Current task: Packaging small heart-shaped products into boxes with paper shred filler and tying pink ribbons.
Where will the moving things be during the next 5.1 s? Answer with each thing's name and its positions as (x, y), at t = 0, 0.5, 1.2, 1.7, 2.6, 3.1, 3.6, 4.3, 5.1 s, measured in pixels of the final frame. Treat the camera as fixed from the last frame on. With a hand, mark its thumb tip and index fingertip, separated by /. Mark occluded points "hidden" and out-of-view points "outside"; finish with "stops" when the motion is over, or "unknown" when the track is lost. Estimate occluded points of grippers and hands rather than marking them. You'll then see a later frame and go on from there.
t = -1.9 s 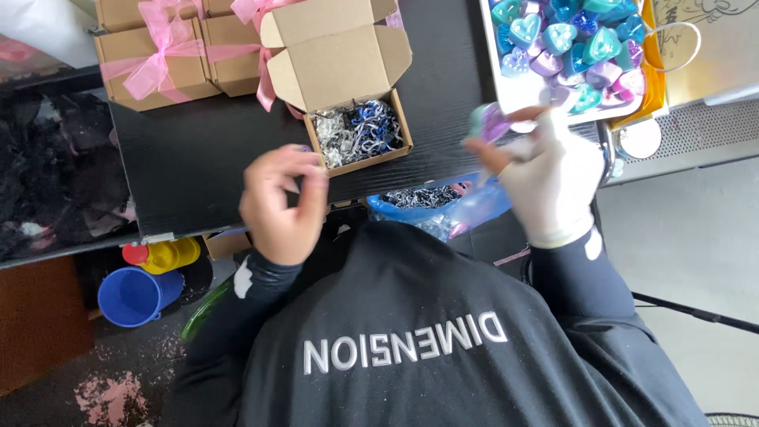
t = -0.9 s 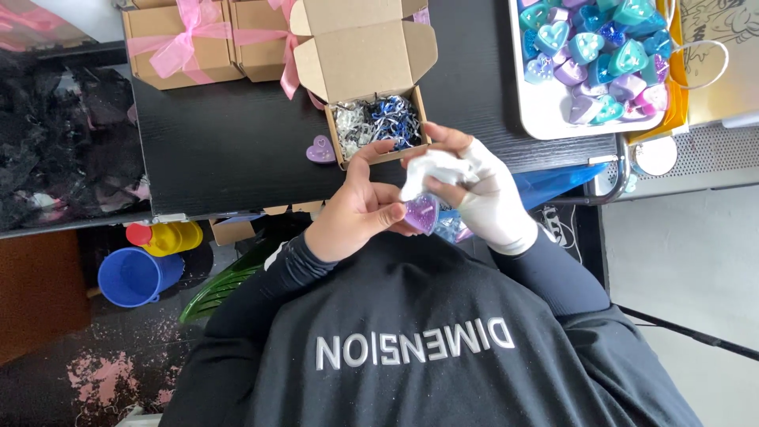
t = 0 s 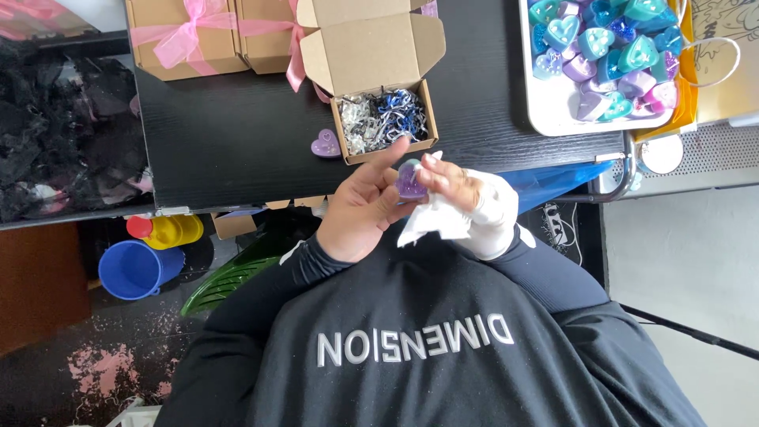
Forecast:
purple and teal heart: (412, 180) (413, 188) (412, 198) (377, 197) (317, 162) (321, 168) stops
white tissue: (434, 218) (459, 208) (430, 196) (443, 204) (472, 99) (479, 99) stops
black organza pouch: hidden hidden hidden hidden hidden hidden (92, 134) (276, 163) (346, 231)
left hand: (395, 193)/(400, 141) (416, 206)/(413, 162) (424, 234)/(426, 165) (390, 218)/(381, 168) (328, 175)/(302, 142) (126, 156)/(96, 138) (98, 143)/(100, 169) (261, 160)/(266, 190) (312, 186)/(315, 212)
right hand: (422, 217)/(435, 182) (452, 197)/(458, 178) (430, 186)/(406, 170) (428, 183)/(427, 155) (453, 146)/(483, 106) (465, 143)/(493, 114) (466, 142)/(485, 120) (356, 200)/(345, 197) (362, 228)/(366, 214)

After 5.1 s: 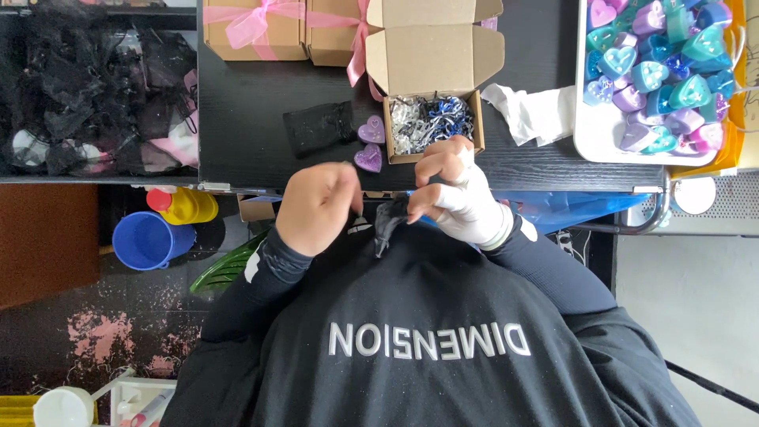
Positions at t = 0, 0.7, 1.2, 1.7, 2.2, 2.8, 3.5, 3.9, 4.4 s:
purple and teal heart: (369, 158) (369, 158) (369, 158) (369, 158) (369, 158) (383, 187) (467, 170) (435, 183) (410, 185)
black organza pouch: (389, 222) (375, 217) (352, 195) (361, 209) (362, 210) (336, 197) (419, 182) stops
left hand: (361, 173)/(356, 200) (386, 244)/(398, 194) (365, 213)/(363, 154) (371, 237)/(386, 171) (364, 232)/(376, 184) (343, 218)/(352, 170) (415, 207)/(439, 155) (423, 202)/(437, 154) (429, 193)/(434, 144)
right hand: (403, 221)/(413, 208) (427, 234)/(428, 197) (381, 201)/(380, 184) (392, 233)/(384, 227) (385, 232)/(385, 207) (383, 194)/(369, 166) (456, 196)/(467, 152) (431, 210)/(441, 162) (416, 211)/(431, 152)

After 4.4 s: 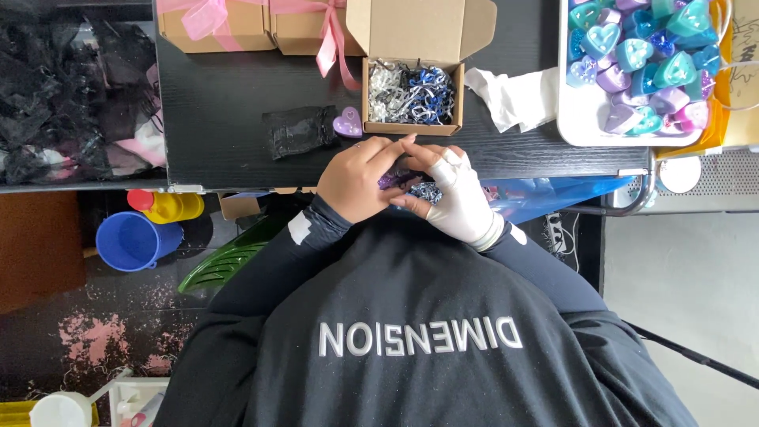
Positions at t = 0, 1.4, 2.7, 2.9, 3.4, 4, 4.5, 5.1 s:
purple and teal heart: (389, 179) (409, 185) (405, 172) (416, 180) (415, 160) (406, 99) stops
black organza pouch: (396, 179) (412, 180) (412, 165) (422, 171) (420, 155) (411, 98) stops
left hand: (411, 186)/(413, 135) (375, 144)/(377, 131) (419, 195)/(398, 140) (418, 195)/(417, 152) (431, 177)/(407, 124) (411, 120)/(410, 59) (401, 123)/(406, 85) (407, 124)/(416, 75)
right hand: (397, 205)/(408, 144) (468, 185)/(477, 176) (424, 146)/(442, 144) (429, 148)/(447, 142) (430, 135)/(462, 119) (428, 110)/(432, 97) (401, 139)/(427, 101) (404, 141)/(429, 100)

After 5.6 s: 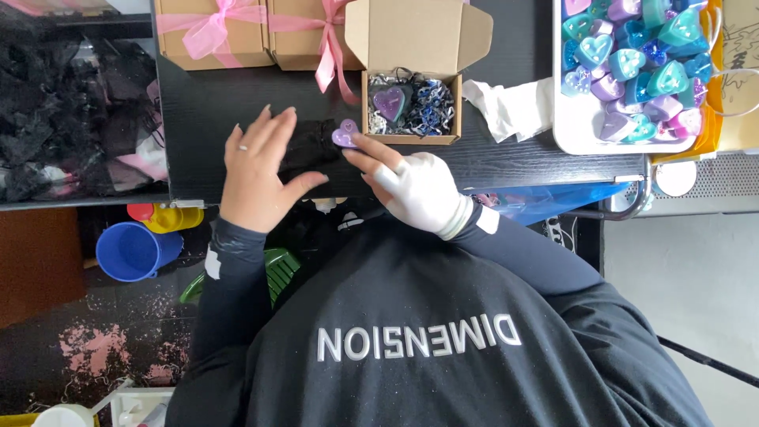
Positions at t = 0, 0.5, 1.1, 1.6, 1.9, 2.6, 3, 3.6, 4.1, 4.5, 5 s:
lavender heart: (346, 134) (353, 133) (421, 166) (456, 166) (447, 191) (439, 194) (442, 169) (447, 162) (417, 171) (399, 167) (399, 167)
black organza pouch: (308, 145) (291, 172) (334, 181) (416, 163) (416, 168) (409, 171) (404, 166) (414, 164) stops
left hand: (323, 174)/(294, 116) (317, 197)/(290, 144) (357, 192)/(333, 162) (416, 186)/(408, 117) (415, 190)/(411, 127) (407, 193)/(407, 123) (398, 187)/(397, 112) (397, 181)/(401, 119) (405, 186)/(411, 122) (412, 175)/(404, 115) (393, 151)/(398, 140)
right hand: (371, 179)/(351, 151) (376, 155)/(339, 120) (404, 188)/(420, 153) (445, 191)/(447, 149) (433, 220)/(439, 176) (424, 218)/(431, 175) (435, 185)/(433, 154) (424, 189)/(448, 146) (405, 200)/(414, 151) (388, 193)/(403, 148) (429, 167)/(433, 144)

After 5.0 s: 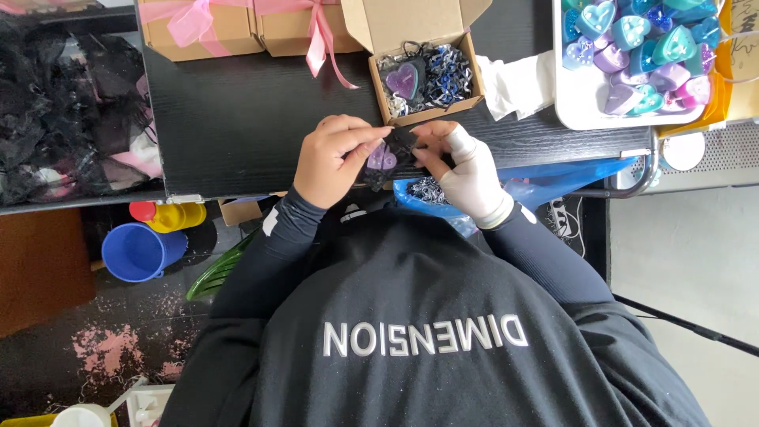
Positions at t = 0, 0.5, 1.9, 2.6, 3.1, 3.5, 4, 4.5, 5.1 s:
lavender heart: (381, 157) (383, 157) (394, 161) (408, 179) (422, 161) (463, 75) (436, 108) (430, 105) (427, 108)
black organza pouch: (388, 157) (387, 156) (403, 157) (410, 177) (423, 160) (462, 70) (434, 105) (429, 101) (426, 104)
cardboard box with paper shreds: (426, 77) (426, 77) (426, 77) (426, 77) (426, 77) (427, 81) (420, 103) stops
left hand: (378, 141)/(383, 129) (391, 151)/(390, 127) (403, 178)/(394, 128) (417, 187)/(411, 152) (433, 167)/(419, 132) (409, 134)/(413, 114) (373, 140)/(389, 132) (386, 128)/(385, 103) (403, 100)/(399, 100)
right hand: (417, 155)/(420, 131) (406, 169)/(410, 137) (411, 154)/(422, 153) (420, 161)/(427, 151) (434, 154)/(423, 128) (474, 66)/(471, 41) (439, 98)/(441, 76) (431, 108)/(438, 86) (425, 123)/(437, 92)

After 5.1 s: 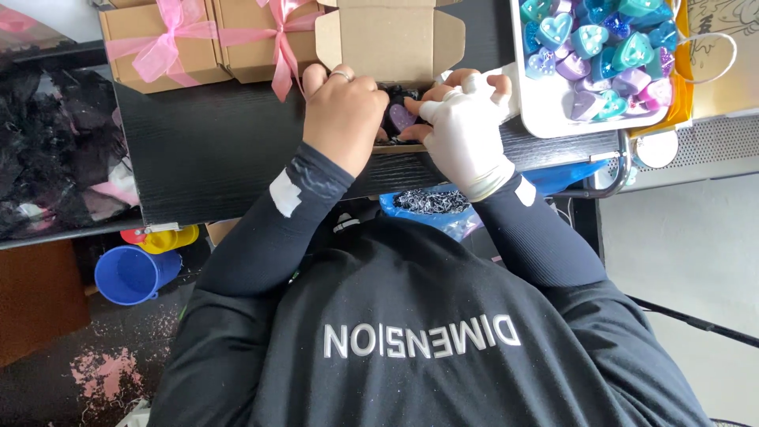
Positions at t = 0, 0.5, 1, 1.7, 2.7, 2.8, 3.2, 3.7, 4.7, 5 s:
lavender heart: (402, 117) (402, 109) (401, 111) (418, 123) hidden hidden hidden hidden hidden hidden
black organza pouch: (401, 114) (402, 106) (402, 107) (421, 122) hidden hidden hidden hidden hidden hidden
cardboard box with paper shreds: (394, 116) (394, 116) (389, 110) (405, 132) (405, 134) (406, 135) (407, 139) (407, 150) (429, 141) (430, 141)
left hand: (379, 112)/(375, 112) (385, 122)/(383, 87) (390, 157)/(302, 55) (385, 165)/(351, 88) (393, 165)/(336, 93) (393, 164)/(337, 93) (393, 169)/(349, 96) (395, 173)/(367, 157) (412, 181)/(411, 102) (414, 184)/(415, 108)
right hand: (403, 132)/(412, 101) (401, 128)/(409, 95) (425, 101)/(465, 47) (421, 179)/(462, 110) (468, 136)/(460, 83) (467, 137)/(460, 84) (468, 141)/(456, 95) (430, 177)/(446, 159) (459, 205)/(470, 208) (481, 190)/(482, 191)

